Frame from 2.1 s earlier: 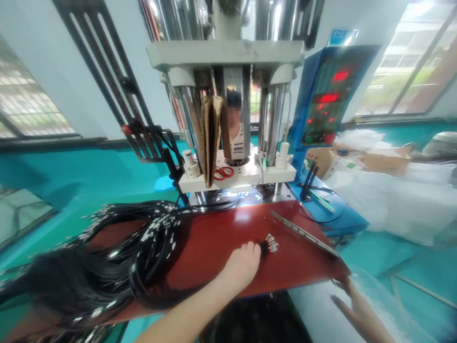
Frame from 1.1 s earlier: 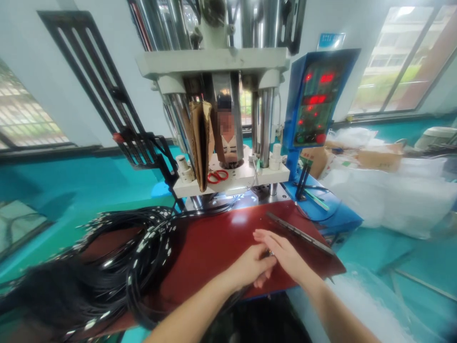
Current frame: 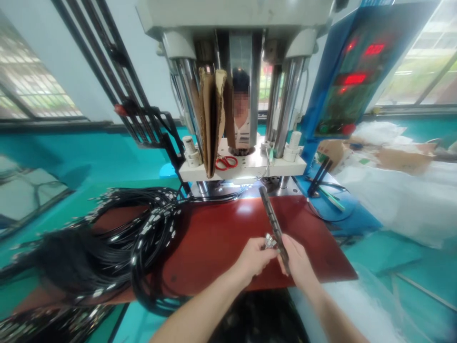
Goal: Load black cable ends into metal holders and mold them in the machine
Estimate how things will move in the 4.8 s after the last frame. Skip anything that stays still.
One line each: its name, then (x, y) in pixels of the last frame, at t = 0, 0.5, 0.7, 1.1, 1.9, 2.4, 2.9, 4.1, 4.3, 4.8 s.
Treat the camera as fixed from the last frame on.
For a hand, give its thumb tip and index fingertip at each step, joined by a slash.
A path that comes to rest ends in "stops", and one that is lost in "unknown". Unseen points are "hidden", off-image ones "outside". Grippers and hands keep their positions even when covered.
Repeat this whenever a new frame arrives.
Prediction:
bunch of black cables with metal plugs: (262, 249) (259, 248) (264, 248) (264, 247) (255, 244) (261, 246) (256, 243) (254, 243) (254, 243) (250, 247)
left hand: (275, 252)/(272, 255) (272, 253)/(270, 258) (275, 251)/(272, 257) (278, 251)/(275, 258) (268, 237)/(266, 241) (273, 245)/(270, 251) (265, 235)/(263, 241) (267, 234)/(262, 239) (266, 233)/(261, 238) (260, 226)/(255, 234)
right hand: (281, 234)/(277, 249) (278, 239)/(274, 250) (281, 235)/(273, 238) (280, 236)/(273, 229) (282, 236)/(276, 230) (277, 239)/(271, 231) stops

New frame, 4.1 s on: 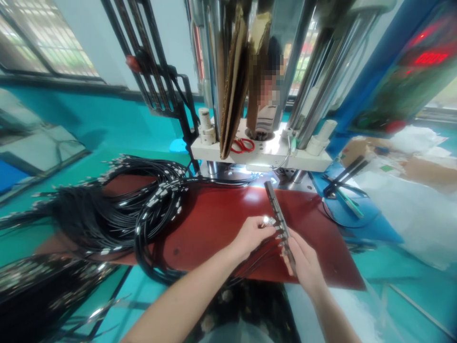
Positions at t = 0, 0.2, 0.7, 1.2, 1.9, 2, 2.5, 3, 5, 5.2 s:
slotted metal holder bar: (281, 226) (278, 226) (279, 226) (271, 226) (272, 228) (271, 228) (271, 229) (271, 229) (261, 209) (261, 209)
bunch of black cables with metal plugs: (263, 235) (262, 235) (258, 240) (255, 241) (253, 244) (252, 244) (250, 248) (250, 247) hidden hidden
bunch of black cables with metal plugs: (236, 182) (236, 182) (236, 182) (236, 182) (236, 182) (236, 182) (236, 182) (236, 182) (252, 180) (252, 180)
left hand: (278, 229)/(272, 233) (278, 228)/(271, 232) (273, 220)/(265, 227) (269, 221)/(261, 226) (262, 213)/(253, 222) (261, 213)/(253, 221) (257, 214)/(250, 219) (252, 211)/(249, 218) (251, 195)/(247, 189) (251, 194)/(247, 188)
right hand: (289, 237)/(282, 227) (286, 236)/(280, 228) (287, 238)/(281, 228) (280, 240)/(274, 229) stops

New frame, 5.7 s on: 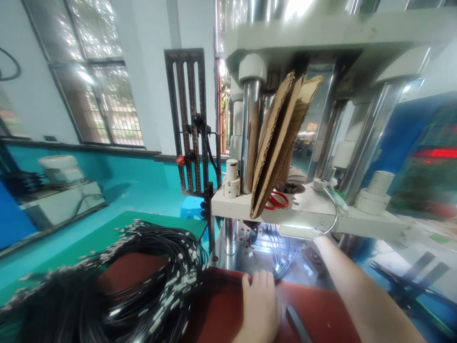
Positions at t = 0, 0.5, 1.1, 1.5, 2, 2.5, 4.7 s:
slotted metal holder bar: hidden (280, 254) (302, 274) (349, 292) (360, 342) stops
bunch of black cables with metal plugs: (278, 272) (293, 310) outside outside outside outside hidden
left hand: (279, 297)/(274, 283) (302, 329)/(296, 308) outside outside outside outside unknown

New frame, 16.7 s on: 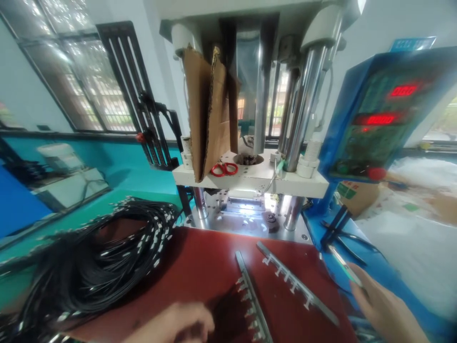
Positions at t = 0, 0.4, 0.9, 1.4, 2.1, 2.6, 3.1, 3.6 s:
slim green and white hand tool: (346, 268) (272, 211) hidden hidden hidden hidden hidden hidden
right hand: (348, 283)/(343, 265) (274, 217)/(272, 208) (270, 211)/(270, 210) stops

